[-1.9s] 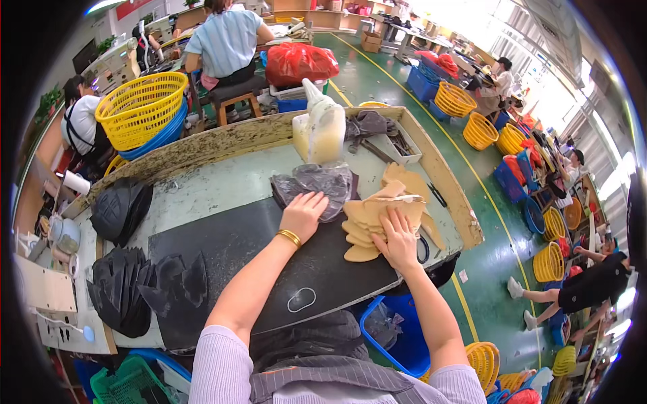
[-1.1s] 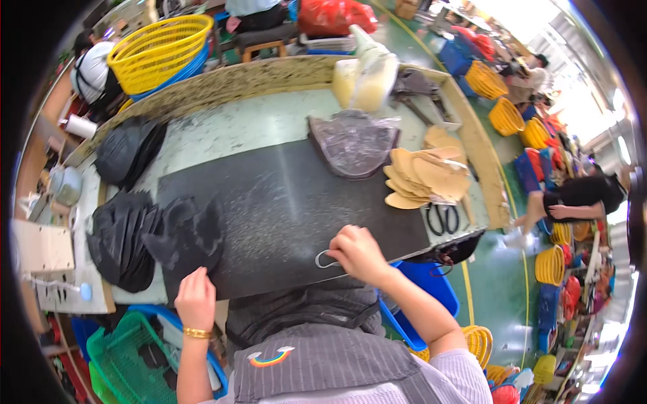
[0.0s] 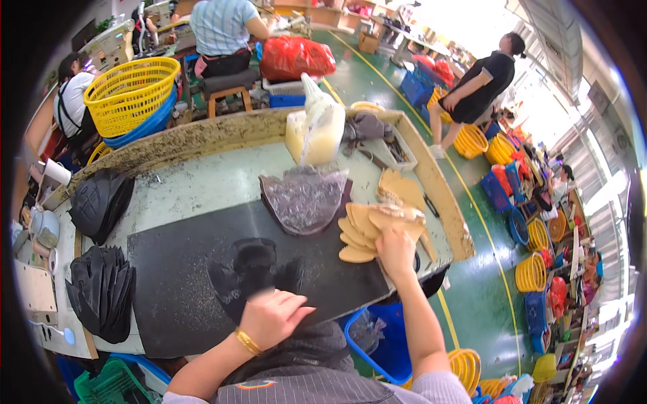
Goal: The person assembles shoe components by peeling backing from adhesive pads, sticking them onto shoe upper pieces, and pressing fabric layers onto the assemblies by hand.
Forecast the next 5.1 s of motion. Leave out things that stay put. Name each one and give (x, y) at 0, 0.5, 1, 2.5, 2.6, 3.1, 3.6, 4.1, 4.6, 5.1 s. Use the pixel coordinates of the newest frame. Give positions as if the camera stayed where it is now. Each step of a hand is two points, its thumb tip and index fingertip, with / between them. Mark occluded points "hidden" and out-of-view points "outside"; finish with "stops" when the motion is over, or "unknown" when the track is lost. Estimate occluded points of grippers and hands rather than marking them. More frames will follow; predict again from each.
black shoe upper piece: (255, 275) (224, 287) stops
white serrated adhesive pad: (396, 220) (331, 280) hidden (274, 365) (285, 373) (249, 313) (249, 311) (227, 330) stops
maroon fabric piece: hidden hidden hidden hidden hidden hidden hidden (302, 203) (256, 261) (255, 276)
clear plastic film: hidden hidden hidden hidden hidden hidden hidden (302, 203) (255, 259) (255, 272)
tan backing paper: (396, 220) (332, 267) hidden (367, 340) hidden hidden hidden hidden hidden hidden
left hand: (309, 312)/(301, 302) (313, 272)/(316, 265) (211, 317)/(217, 307) (323, 382)/(324, 362) (291, 347)/(287, 325) (243, 303)/(235, 295) (264, 332)/(265, 316) (262, 333)/(253, 313) (253, 291)/(256, 284) (256, 308)/(261, 301)
right hand: (382, 240)/(387, 235) (325, 290)/(330, 272) (224, 324)/(210, 314) (315, 362)/(318, 338) (314, 344)/(319, 323) (278, 300)/(280, 278) (309, 280)/(317, 264) (306, 225)/(307, 221) (265, 294)/(256, 282) (270, 300)/(270, 293)

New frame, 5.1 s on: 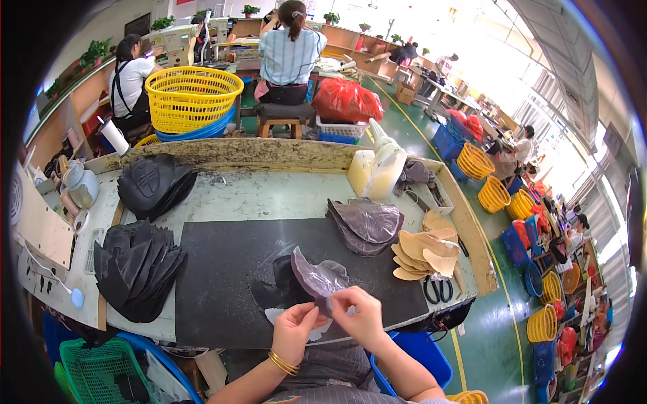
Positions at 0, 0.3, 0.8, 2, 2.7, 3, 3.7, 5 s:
maroon fabric piece: (320, 280) (310, 303) (312, 316) (336, 343) (361, 336) (357, 328) (319, 312) (310, 311)
clear plastic film: (321, 277) (310, 301) (322, 300) hidden hidden hidden hidden hidden
left hand: (315, 310)/(319, 305) (318, 312)/(317, 305) (299, 307)/(307, 315) (354, 397)/(348, 380) (306, 355)/(309, 341) (306, 343)/(316, 334) (289, 320)/(290, 314) (294, 286)/(295, 278)
right hand: (331, 303)/(333, 296) (333, 304)/(330, 303) (330, 329)/(337, 318) (364, 323)/(333, 320) (385, 310)/(367, 307) (383, 300)/(362, 297) (322, 355)/(301, 339) (322, 357)/(304, 339)

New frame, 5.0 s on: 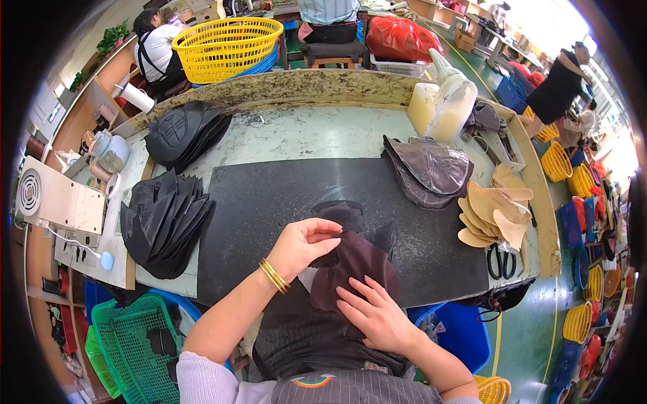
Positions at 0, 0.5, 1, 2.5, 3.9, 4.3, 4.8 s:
maroon fabric piece: (354, 271) (354, 269) (350, 279) (358, 286) (391, 285) (377, 270) (371, 308)
left hand: (337, 240)/(340, 229) (323, 222)/(328, 223) (334, 238)/(333, 228) (341, 259)/(339, 244) (343, 249)/(354, 254) (304, 274)/(375, 279) (295, 259)/(381, 273)
right hand: (359, 327)/(342, 304) (359, 327)/(343, 305) (360, 339)/(334, 310) (357, 284)/(359, 271) (426, 248)/(417, 245) (334, 329)/(338, 299) (442, 278)/(389, 276)

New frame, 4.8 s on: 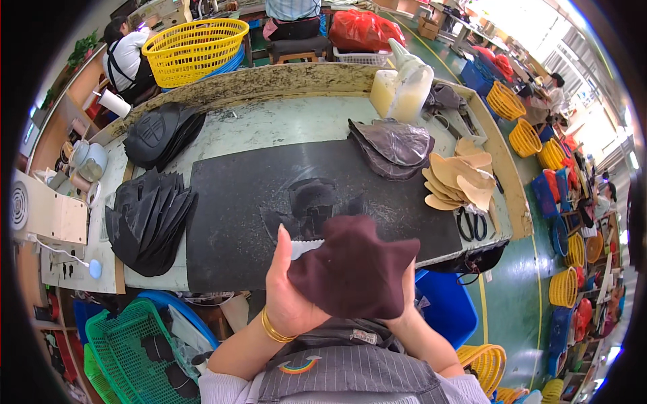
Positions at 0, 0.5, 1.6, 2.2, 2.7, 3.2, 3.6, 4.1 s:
maroon fabric piece: (354, 269) (328, 260) (309, 213) (315, 207) (319, 213) (361, 207) stops
left hand: (281, 226)/(359, 233) (295, 253)/(304, 248) (280, 232)/(273, 227) (323, 247)/(317, 223) (346, 264)/(329, 238) (323, 274)/(313, 237) (300, 262)/(293, 255) (284, 229)/(286, 217)
right hand: (417, 239)/(366, 237) (369, 243)/(366, 238) (354, 224)/(351, 222) (353, 225)/(352, 220) (367, 218)/(374, 215) (359, 259)/(341, 244) (342, 273)/(326, 242) (314, 228)/(312, 186)

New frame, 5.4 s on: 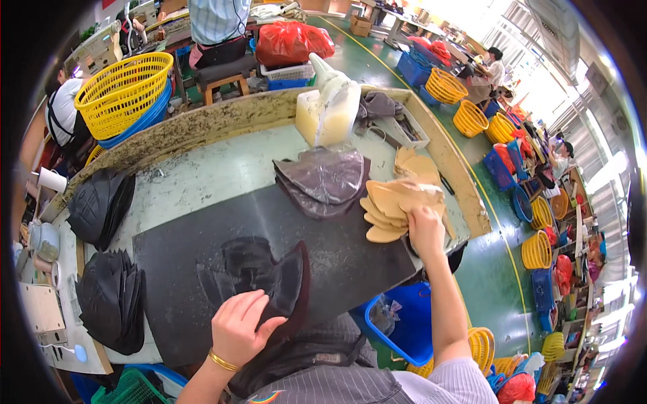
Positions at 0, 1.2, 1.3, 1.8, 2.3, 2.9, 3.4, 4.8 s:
clear plastic film: hidden (406, 297) (406, 297) (406, 297) (406, 297) (429, 277) (391, 312) hidden
white serrated adhesive pad: (406, 196) (225, 327) (233, 305) (267, 352) (243, 318) (264, 304) (275, 298) (252, 323)
tan backing paper: (406, 196) (268, 288) (271, 272) (362, 355) (332, 335) (332, 335) (332, 335) hidden
left hand: (282, 321)/(264, 300) (281, 304)/(283, 293) (298, 304)/(299, 301) (294, 341)/(294, 336) (235, 303)/(227, 291) (286, 350)/(270, 314) (291, 341)/(277, 306) (258, 260)/(259, 252)
right hand: (414, 217)/(420, 211) (292, 299)/(291, 290) (314, 267)/(302, 263) (337, 365)/(327, 319) (276, 303)/(279, 287) (417, 271)/(442, 270) (392, 312)/(391, 307) (270, 257)/(265, 245)

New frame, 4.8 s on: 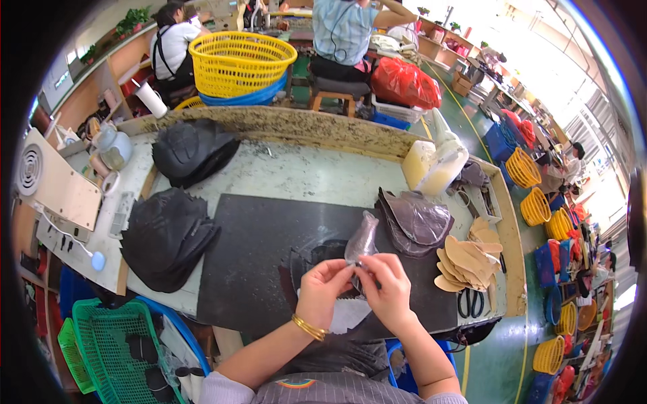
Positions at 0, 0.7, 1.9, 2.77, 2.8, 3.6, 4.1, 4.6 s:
maroon fabric piece: (362, 242) (343, 283) (350, 302) (360, 343) (364, 345) (347, 283) (337, 288) (337, 292)
clear plastic film: (362, 238) (352, 287) (359, 293) hidden hidden hidden hidden hidden
left hand: (347, 268)/(349, 262) (348, 295)/(354, 288) (353, 310)/(355, 313) (374, 375)/(376, 359) (372, 388)/(374, 372) (309, 266)/(311, 259) (296, 287)/(287, 271) (299, 295)/(291, 277)
right hand: (361, 270)/(364, 259) (365, 297)/(364, 287) (378, 293)/(377, 296) (404, 341)/(374, 340) (397, 329)/(367, 328) (385, 279)/(379, 274) (368, 288)/(364, 278) (369, 290)/(364, 279)

